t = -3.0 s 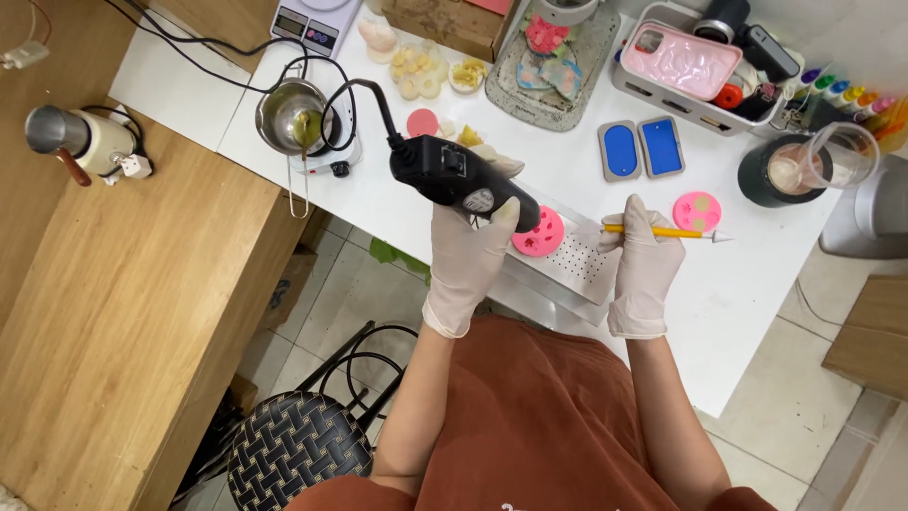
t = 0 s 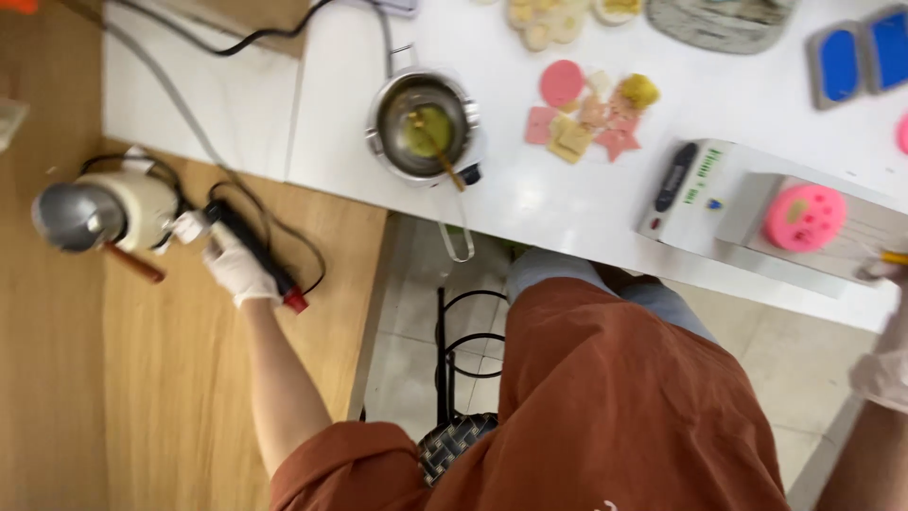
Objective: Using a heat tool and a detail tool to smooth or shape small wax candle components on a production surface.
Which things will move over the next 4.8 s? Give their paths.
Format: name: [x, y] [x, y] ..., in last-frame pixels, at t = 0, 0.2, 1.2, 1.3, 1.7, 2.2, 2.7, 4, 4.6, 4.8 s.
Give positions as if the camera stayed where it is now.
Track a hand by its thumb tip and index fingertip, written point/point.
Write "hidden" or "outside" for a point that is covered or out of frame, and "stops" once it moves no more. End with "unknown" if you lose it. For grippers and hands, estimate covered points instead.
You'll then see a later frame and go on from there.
black heat gun with red nozzle: [255, 253] [570, 252] stops
yellow-handled detail tool: [895, 257] outside outside outside outside [906, 251] [902, 251] [894, 251] [889, 257] [873, 275]
round pink silicone mold: [804, 217] [804, 217] [804, 217] [804, 217] [804, 217] [871, 192] [866, 191] stops
left hand: [215, 226]/[214, 230] [192, 228]/[183, 237] outside outside [832, 259]/[798, 153] [835, 238]/[827, 125] [833, 239]/[820, 130] [827, 238]/[825, 130] stops
right hand: outside/[885, 275] outside outside outside [890, 231]/[888, 223] [874, 226]/[873, 220] [867, 225]/[868, 219] [853, 227]/[856, 222] [853, 230]/[856, 228] [841, 241]/[857, 244]

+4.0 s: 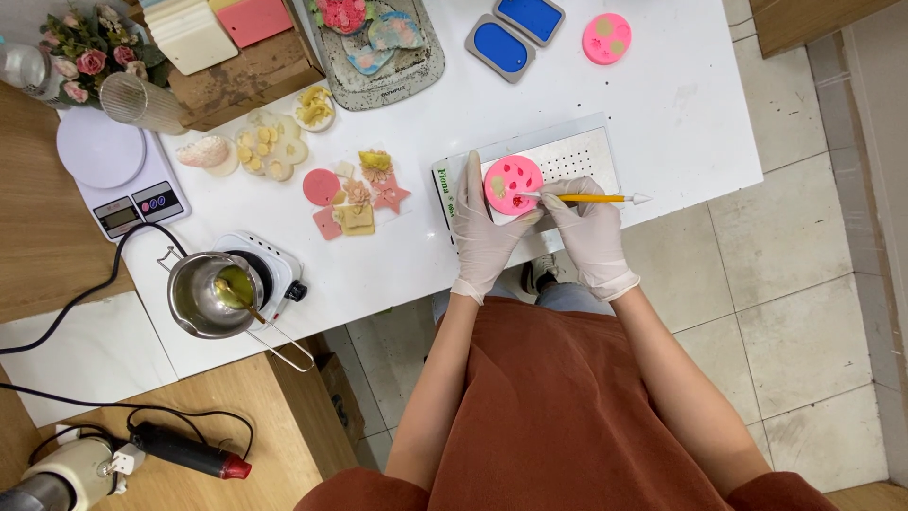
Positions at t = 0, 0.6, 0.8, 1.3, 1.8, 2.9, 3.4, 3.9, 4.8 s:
yellow-handled detail tool: [585, 197] [586, 202] [581, 224] [567, 245] [570, 246] [602, 228] [578, 240] [580, 235] [588, 231]
left hand: [540, 214]/[469, 155] [541, 214]/[467, 154] [542, 215]/[467, 154] [542, 217]/[472, 152] [546, 216]/[473, 151] [533, 219]/[495, 156] stops
right hand: [546, 198]/[548, 192] [549, 199]/[554, 194] [545, 214]/[555, 210] [538, 219]/[547, 221] [543, 224]/[547, 224] [562, 217]/[570, 216] [547, 227]/[553, 222] [549, 220]/[554, 216] [553, 217]/[560, 214]

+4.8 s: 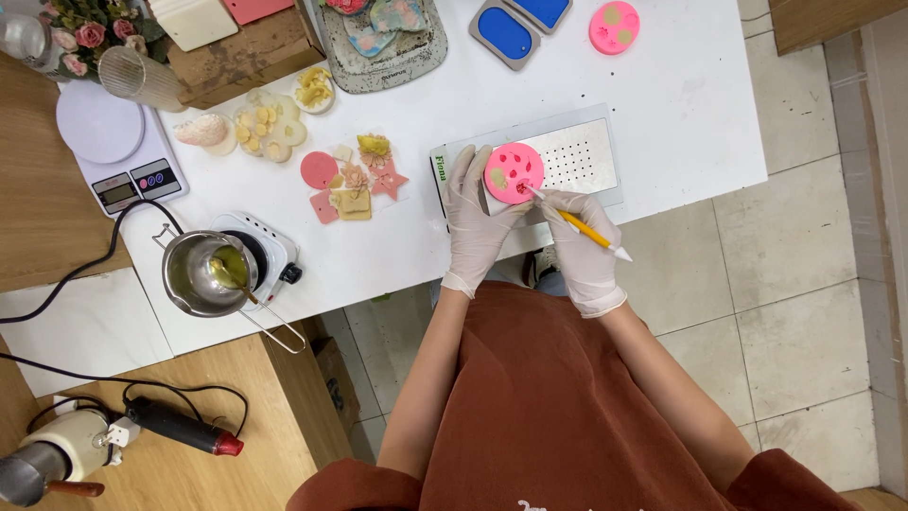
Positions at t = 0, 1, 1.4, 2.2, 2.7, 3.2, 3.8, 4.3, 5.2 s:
yellow-handled detail tool: [579, 224] [583, 222] [598, 222] [603, 201] [605, 197] [603, 214] [600, 177] [607, 187] [593, 212]
left hand: [531, 205]/[486, 150] [531, 206]/[487, 139] [530, 203]/[485, 136] [536, 204]/[493, 143] [537, 204]/[493, 142] [538, 206]/[495, 144] [537, 205]/[494, 143] [534, 208]/[490, 134] [533, 206]/[502, 133]
right hand: [544, 208]/[551, 206] [550, 208]/[558, 212] [561, 206]/[565, 209] [568, 185]/[573, 182] [567, 188]/[570, 183] [567, 207]/[569, 202] [566, 170]/[566, 169] [569, 186]/[573, 185] [556, 202]/[558, 202]

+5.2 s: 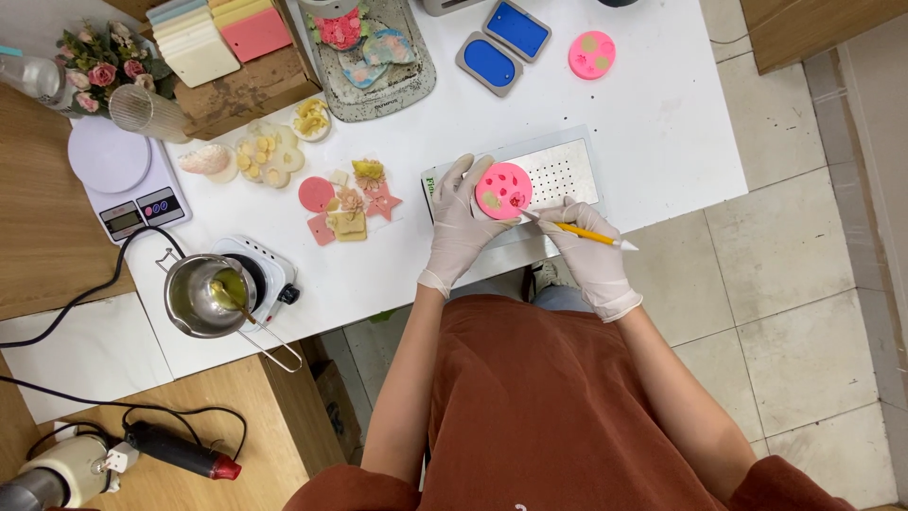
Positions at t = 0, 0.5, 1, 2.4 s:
yellow-handled detail tool: [577, 230] [595, 213] [611, 195] [567, 214]
right hand: [542, 222]/[544, 222] [560, 207]/[562, 201] [579, 191]/[571, 189] [543, 210]/[532, 196]

